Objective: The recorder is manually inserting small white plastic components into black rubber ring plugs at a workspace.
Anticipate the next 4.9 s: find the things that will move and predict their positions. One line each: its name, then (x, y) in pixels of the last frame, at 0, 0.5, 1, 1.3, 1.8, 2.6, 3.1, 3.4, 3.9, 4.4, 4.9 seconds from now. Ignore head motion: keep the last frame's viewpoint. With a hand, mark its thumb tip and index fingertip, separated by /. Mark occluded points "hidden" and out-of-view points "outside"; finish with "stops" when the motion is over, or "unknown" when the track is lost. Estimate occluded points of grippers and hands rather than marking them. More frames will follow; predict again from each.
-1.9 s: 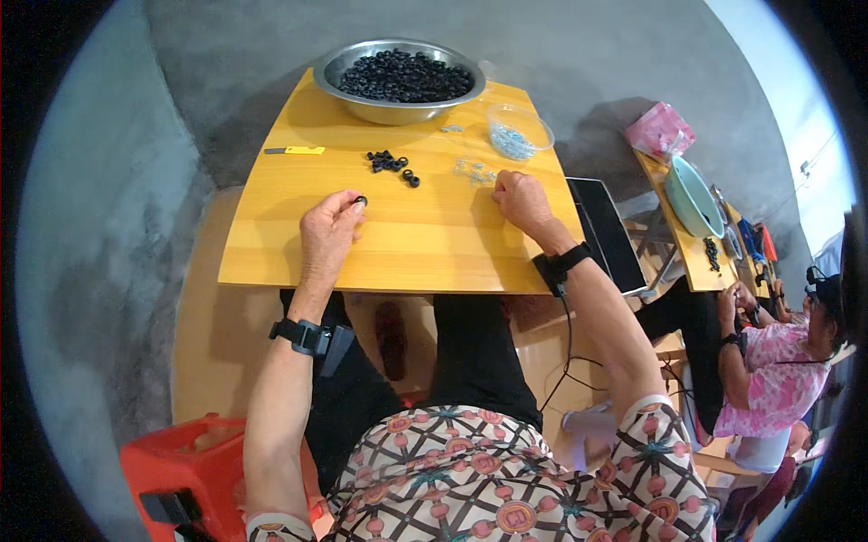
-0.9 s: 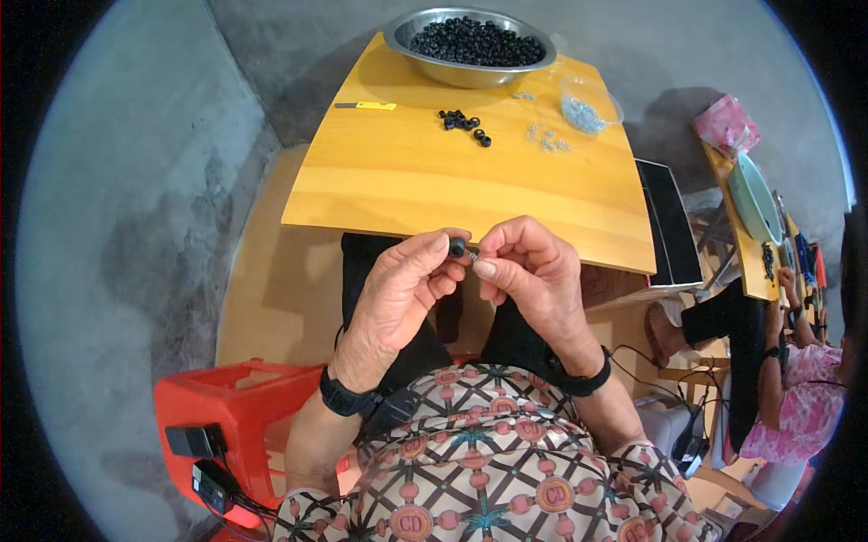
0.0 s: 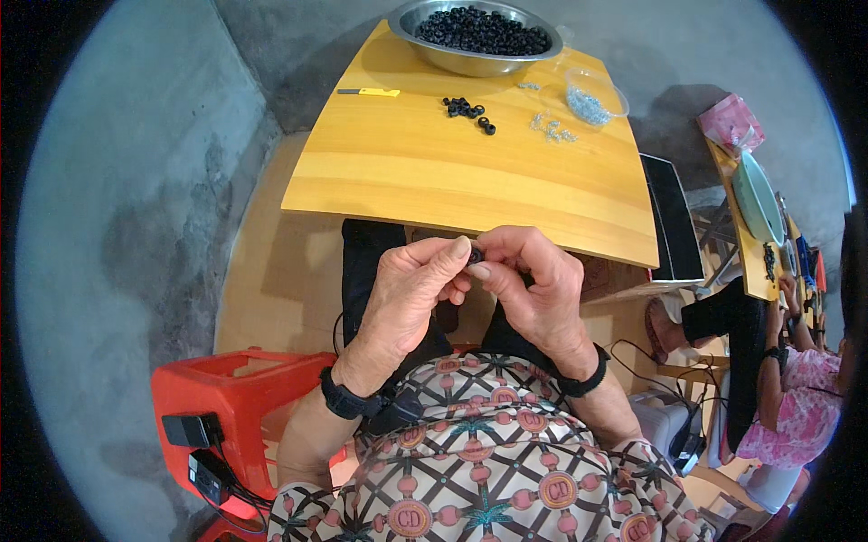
black rubber ring: (473, 255) (486, 273) (473, 269) (462, 261) (458, 260) (409, 248) (423, 257) (435, 265) (441, 273) (440, 273) (449, 292)
small silvery spring: hidden hidden hidden (465, 262) (460, 262) (411, 250) (427, 259) (439, 267) hidden hidden hidden
small black plug: hidden hidden hidden hidden hidden hidden (449, 269) (449, 283) (453, 284) (451, 283) (456, 298)
left hand: (459, 243)/(474, 251) (472, 273)/(486, 286) (455, 264)/(473, 270) (445, 259)/(461, 260) (441, 259)/(464, 251) (385, 249)/(414, 237) (399, 258)/(425, 242) (419, 269)/(439, 250) (429, 278)/(445, 258) (428, 278)/(445, 258) (434, 296)/(450, 273)
right hand: (478, 265)/(488, 239) (483, 283)/(496, 269) (473, 283)/(479, 262) (471, 265)/(467, 247) (490, 119)/(490, 116) (464, 148)/(469, 147) (455, 269)/(453, 247) (457, 283)/(455, 258) (461, 285)/(459, 264) (457, 287)/(457, 265) (459, 308)/(462, 276)

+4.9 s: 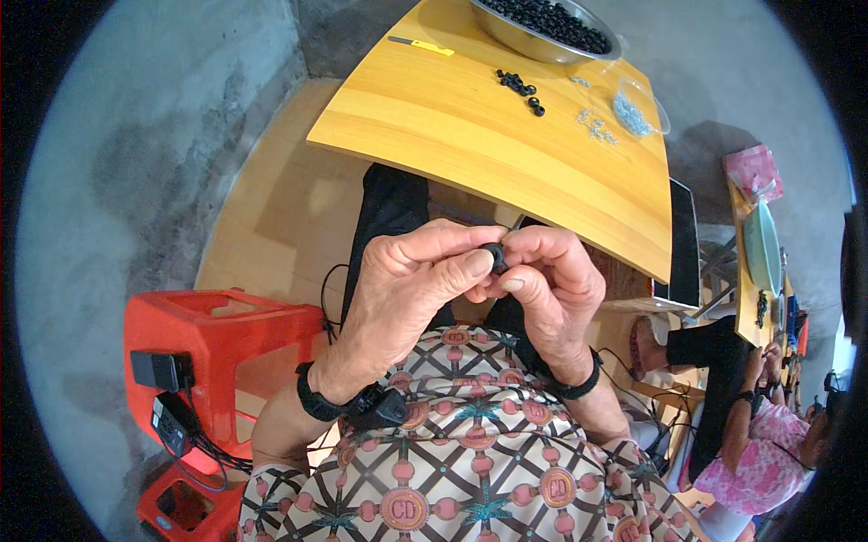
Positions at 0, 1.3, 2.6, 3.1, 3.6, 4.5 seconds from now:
black rubber ring: (494, 257) (526, 270) (590, 399) (561, 298) (558, 315) (680, 265)
small black plug: (499, 266) hidden hidden (564, 309) (560, 324) hidden
left hand: (480, 258)/(496, 238) (512, 263)/(518, 235) (585, 405)/(570, 400) (559, 293)/(548, 324) (556, 304)/(531, 342) (483, 221)/(482, 235)
right hand: (500, 276)/(510, 243) (523, 288)/(525, 249) (567, 430)/(568, 378) (594, 324)/(568, 276) (555, 329)/(561, 292) (685, 271)/(682, 256)

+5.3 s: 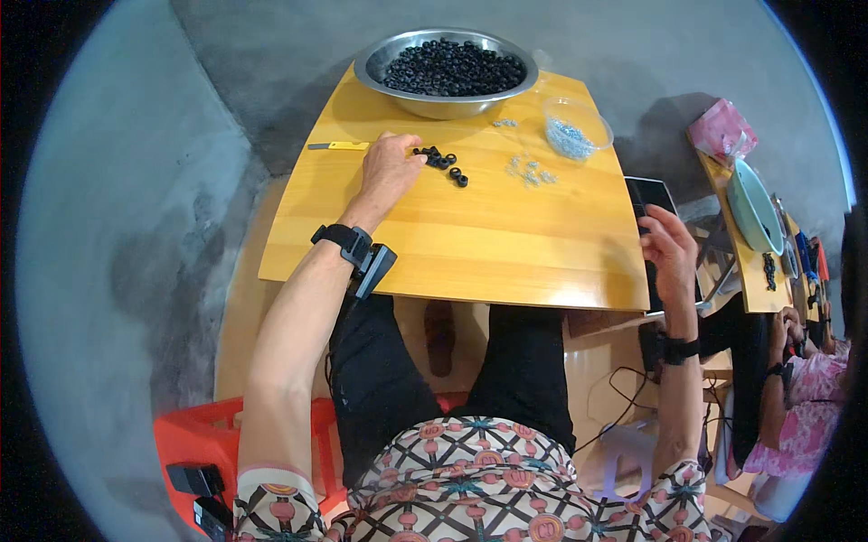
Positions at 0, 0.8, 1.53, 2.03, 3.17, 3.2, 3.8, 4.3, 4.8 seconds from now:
black rubber ring: (462, 182) (467, 200) (467, 215) stops
small silvery spring: hidden hidden hidden hidden hidden hidden hidden (508, 228) (488, 234)
left hand: (420, 157)/(414, 144) (426, 189)/(419, 179) (421, 188)/(417, 180) (432, 214)/(426, 211) (431, 217)/(427, 212) (431, 217)/(427, 211) (427, 213)/(426, 209) (412, 210)/(414, 201) (445, 223)/(447, 209)
right hand: (654, 223)/(649, 209) (471, 200)/(478, 193) (467, 223)/(476, 207) (472, 230)/(474, 205) (547, 204)/(541, 189) (548, 203)/(543, 189) (525, 207)/(531, 201) (517, 233)/(518, 237) (508, 239)/(511, 237)

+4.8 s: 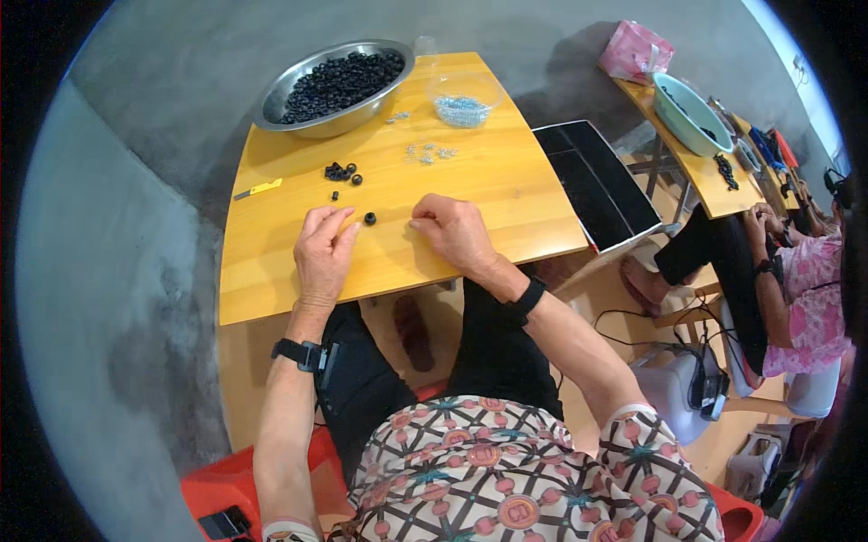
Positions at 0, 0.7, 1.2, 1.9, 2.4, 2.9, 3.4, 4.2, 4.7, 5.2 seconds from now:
black rubber ring: (370, 218) (366, 222) (367, 223) (362, 223) (364, 218) (348, 222) (352, 279) (366, 330) (374, 355) (337, 325)
small silvery spring: (408, 224) (394, 206) (394, 206) (394, 206) (386, 209) (404, 226) (426, 248) (392, 314) hidden hidden
left hand: (353, 226)/(351, 214) (377, 225)/(368, 212) (382, 226)/(372, 211) (375, 222)/(365, 209) (375, 219)/(368, 212) (340, 210)/(352, 215) (326, 263)/(355, 263) (344, 325)/(364, 311) (359, 360)/(370, 327) (328, 334)/(339, 311)
right hand: (417, 221)/(421, 219) (510, 192)/(521, 190) (427, 173)/(438, 174) (425, 185)/(427, 183) (390, 212)/(385, 203) (438, 220)/(440, 217) (424, 248)/(422, 244) (390, 332)/(387, 317) (391, 363)/(392, 342) (345, 334)/(334, 321)

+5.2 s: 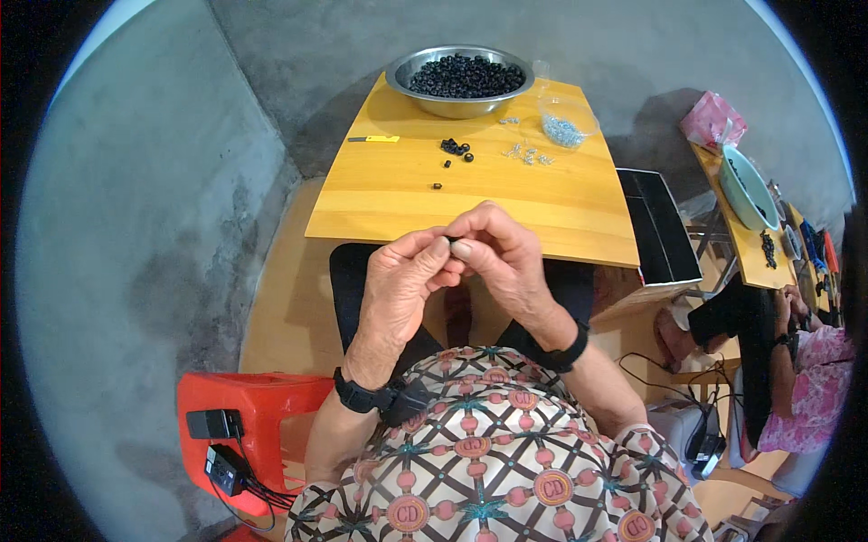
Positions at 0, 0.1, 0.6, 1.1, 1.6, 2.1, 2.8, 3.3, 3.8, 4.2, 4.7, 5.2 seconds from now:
black rubber ring: (452, 241) (441, 245) (442, 246) (440, 249) (400, 258) (388, 258) (384, 255) (385, 247) (405, 240) (420, 241) (428, 248) (436, 261)
small black plug: (437, 186) (437, 186) (437, 186) (437, 186) (437, 186) (428, 205) (409, 248) (406, 244) (414, 242) (427, 246) (434, 253) (443, 267)
small silvery spring: hidden hidden (440, 247) (417, 254) (397, 259) (384, 260) (381, 257) (383, 249) hidden hidden hidden hidden
left hand: (442, 246)/(454, 234) (429, 242)/(441, 234) (422, 246)/(436, 238) (426, 249)/(439, 239) (386, 262)/(400, 251) (371, 264)/(386, 252) (366, 262)/(379, 247) (368, 254)/(381, 238) (386, 245)/(399, 230) (405, 245)/(416, 229) (422, 251)/(425, 236) (423, 259)/(432, 248)
right hand: (456, 250)/(452, 237) (446, 244)/(442, 237) (455, 247)/(443, 235) (447, 255)/(439, 243) (457, 190)/(453, 178) (454, 181)/(457, 179) (423, 244)/(413, 240) (422, 241)/(413, 230) (427, 248)/(423, 240) (437, 251)/(436, 246) (442, 257)/(444, 253) (447, 274)/(452, 269)

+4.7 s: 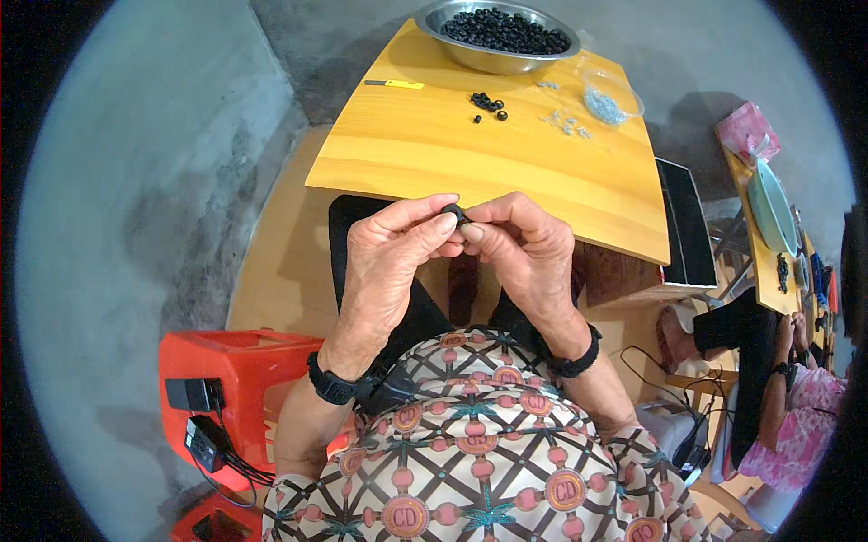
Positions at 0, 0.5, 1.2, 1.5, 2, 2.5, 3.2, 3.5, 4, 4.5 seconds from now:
black rubber ring: (453, 215) (463, 233) (466, 270) (487, 251) (492, 274) (485, 363) (566, 273) (548, 286) (533, 329) hidden
small black plug: (462, 224) (471, 242) hidden hidden hidden hidden hidden hidden hidden hidden
left hand: (447, 218)/(450, 200) (447, 229)/(458, 216) (454, 263)/(457, 232) (476, 241)/(480, 212) (473, 263)/(483, 279) (469, 350)/(459, 365) (567, 251)/(558, 281) (554, 269)/(544, 294) (527, 325)/(512, 347) (510, 400)/(507, 413)
right hand: (469, 228)/(473, 224) (475, 251)/(482, 245) (476, 289)/(471, 258) (496, 262)/(491, 236) (510, 286)/(516, 261) (508, 389)/(520, 361) (555, 286)/(568, 250) (541, 300)/(552, 264) (523, 346)/(530, 306) (518, 410)/(520, 386)

